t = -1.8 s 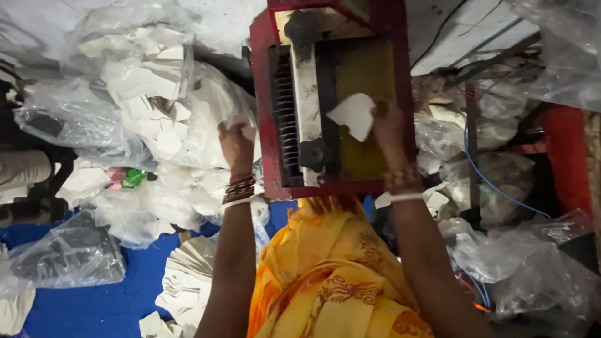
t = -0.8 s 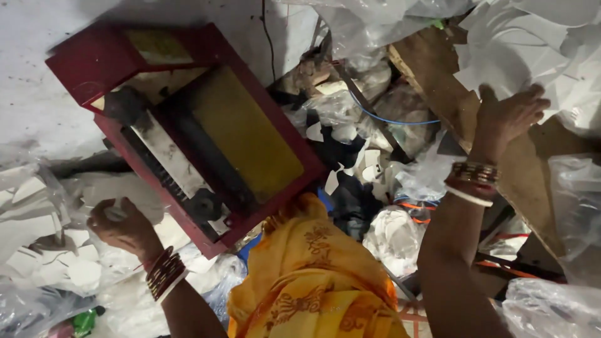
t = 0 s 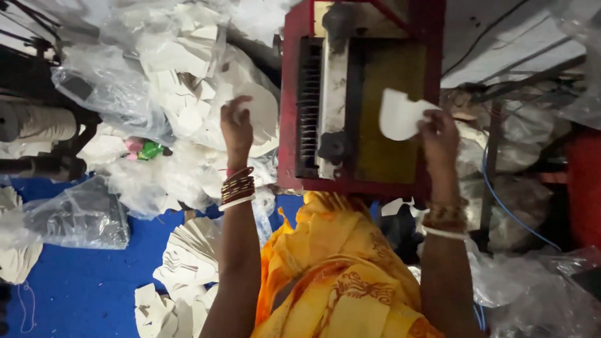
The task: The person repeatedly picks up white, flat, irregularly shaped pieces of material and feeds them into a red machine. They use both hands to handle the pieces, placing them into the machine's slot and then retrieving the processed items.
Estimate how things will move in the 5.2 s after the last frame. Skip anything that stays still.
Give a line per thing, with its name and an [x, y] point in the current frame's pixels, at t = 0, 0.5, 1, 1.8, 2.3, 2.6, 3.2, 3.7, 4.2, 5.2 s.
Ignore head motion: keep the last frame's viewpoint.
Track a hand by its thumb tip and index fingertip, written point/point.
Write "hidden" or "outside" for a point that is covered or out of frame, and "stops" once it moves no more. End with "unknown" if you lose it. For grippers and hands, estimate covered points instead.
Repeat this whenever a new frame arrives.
white flat cut piece: [242, 101] [278, 98] [262, 88] outside outside outside hidden hidden hidden hidden
white flat cut piece: [404, 115] [316, 111] hidden hidden hidden hidden hidden hidden hidden hidden
white flat cut piece: hidden hidden hidden hidden hidden hidden [380, 109] [329, 95] [261, 88] [227, 80]
left hand: [246, 114]/[247, 99] [291, 110]/[290, 105] [285, 89]/[273, 81] [441, 174]/[496, 116] [394, 157]/[416, 131] [387, 146]/[404, 128] [281, 117]/[287, 99] [266, 104]/[266, 89] [255, 91]/[248, 81] [224, 97]/[211, 74]
right hand: [421, 123]/[427, 113] [371, 122]/[382, 101] [371, 161]/[369, 151] outside outside unknown

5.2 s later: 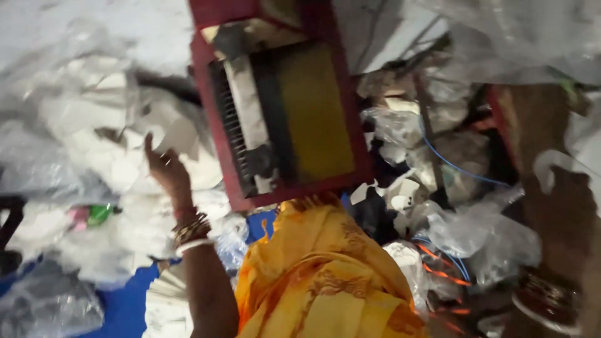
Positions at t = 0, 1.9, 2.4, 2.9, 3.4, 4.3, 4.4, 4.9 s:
white flat cut piece: [554, 169] [206, 112] [174, 129] [188, 127] [201, 131] [214, 113] [220, 107] [226, 100]
white flat cut piece: hidden hidden hidden hidden [501, 74] [307, 117] [310, 114] [301, 113]
left hand: [171, 151]/[150, 135] [193, 116]/[163, 103] [162, 144]/[149, 123] [172, 141]/[163, 121] [185, 138]/[189, 127] [225, 118]/[224, 110] [231, 111]/[228, 104] [238, 106]/[237, 104]

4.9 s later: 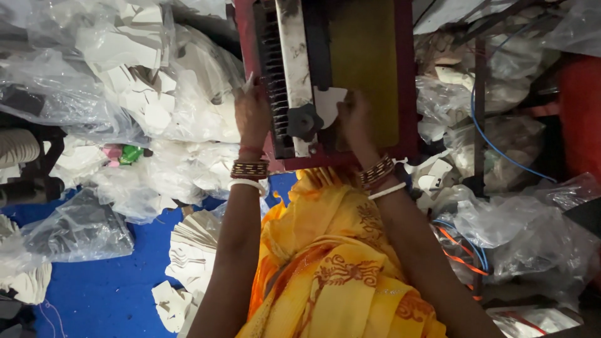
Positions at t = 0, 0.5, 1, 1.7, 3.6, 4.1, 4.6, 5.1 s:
white flat cut piece: [249, 83] [251, 84] [192, 42] hidden hidden hidden hidden hidden
white flat cut piece: [328, 104] [275, 111] [220, 77] [165, 113] [170, 129] [164, 149] [172, 127] hidden
left hand: [262, 91]/[260, 88] [267, 96]/[256, 95] [193, 88]/[189, 81] [163, 87]/[165, 80] [176, 100]/[155, 75] [138, 96]/[127, 104] [168, 66]/[158, 58] [196, 120]/[195, 101]
right hand: [340, 104]/[347, 96] [371, 114]/[376, 99] [382, 137]/[382, 126] [267, 148]/[257, 117] unknown

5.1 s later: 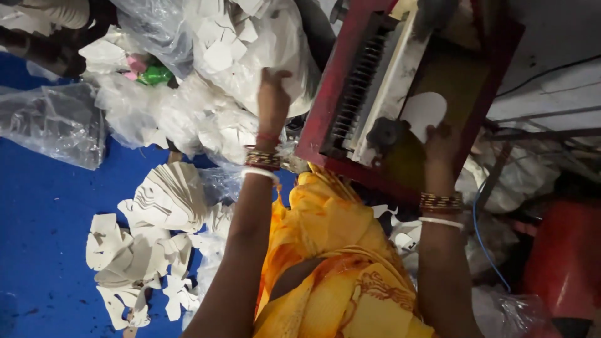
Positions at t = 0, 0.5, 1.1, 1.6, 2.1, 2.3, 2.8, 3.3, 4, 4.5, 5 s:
white flat cut piece: [424, 113] [360, 92] [333, 57] [309, 67] [279, 90] [294, 92] [281, 93] [306, 80] hidden hidden hidden
white flat cut piece: hidden hidden hidden hidden [585, 294] [597, 307] [560, 257] [382, 114] [328, 84] [289, 81] [308, 80]
left hand: [278, 90]/[288, 74] [350, 101]/[343, 94] [327, 59]/[318, 44] [301, 67]/[288, 53] [263, 92]/[242, 50] [272, 93]/[259, 48] [265, 89]/[268, 66] [308, 94]/[309, 82] [320, 78]/[317, 69] [288, 86]/[260, 53] [302, 95]/[314, 85]
right hand: [432, 125]/[441, 122] [445, 138]/[452, 129] [599, 217]/outside outside outside outside [571, 278]/[579, 286] [386, 119]/[392, 116] outside outside [416, 140]/[420, 133]

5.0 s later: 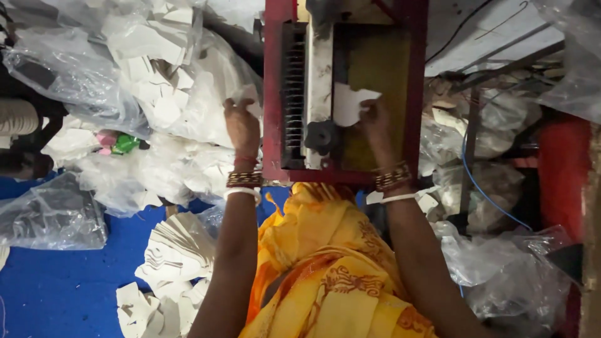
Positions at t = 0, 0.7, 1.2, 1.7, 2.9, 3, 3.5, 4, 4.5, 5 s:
white flat cut piece: [352, 103] [283, 98] [252, 81] [247, 100] hidden hidden hidden hidden hidden hidden
white flat cut piece: hidden hidden hidden hidden [291, 93] [281, 90] [247, 91] [243, 106] stops
white flat cut piece: hidden hidden hidden hidden hidden hidden hidden outside outside [419, 99]
left hand: [245, 112]/[251, 100] [281, 97]/[266, 87] [236, 94]/[220, 54] [234, 106]/[236, 89] [289, 98]/[274, 85] [284, 97]/[261, 84] [243, 95]/[230, 83] [233, 110]/[208, 76] [234, 110]/[217, 82] [236, 112]/[239, 99]
right hand: [365, 112]/[365, 104] outside outside outside [448, 128]/[455, 114] [523, 151]/[532, 139] outside [582, 209]/outside [569, 212]/outside [442, 123]/[445, 117]

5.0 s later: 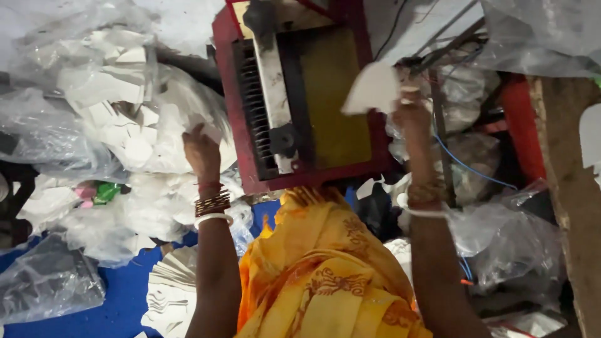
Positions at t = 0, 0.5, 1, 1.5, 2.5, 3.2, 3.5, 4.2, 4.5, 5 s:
white flat cut piece: [373, 89] [275, 111] [243, 107] [210, 116] [199, 134] hidden hidden hidden hidden hidden
white flat cut piece: hidden hidden [588, 139] [547, 110] [327, 95] [245, 104] [233, 99] [198, 121] [201, 120] [203, 126]
white flat cut piece: hidden hidden hidden hidden hidden hidden hidden [572, 123] outside [379, 79]
left hand: [202, 138]/[202, 126] [245, 125]/[231, 115] [230, 112]/[218, 109] [202, 124]/[174, 110] [200, 149]/[203, 135] [240, 113]/[226, 111] [217, 107]/[209, 99] [188, 132]/[185, 119] [193, 129]/[192, 118] [199, 134]/[202, 124]
right hand: [399, 106]/[400, 101] [324, 110]/[323, 104] [582, 140]/[595, 138] [520, 130]/[549, 118] [346, 106]/[352, 92] [435, 128]/[442, 119] [580, 131]/[586, 130] [526, 141]/[572, 125] [572, 135]/[575, 135] [400, 94]/[409, 80]

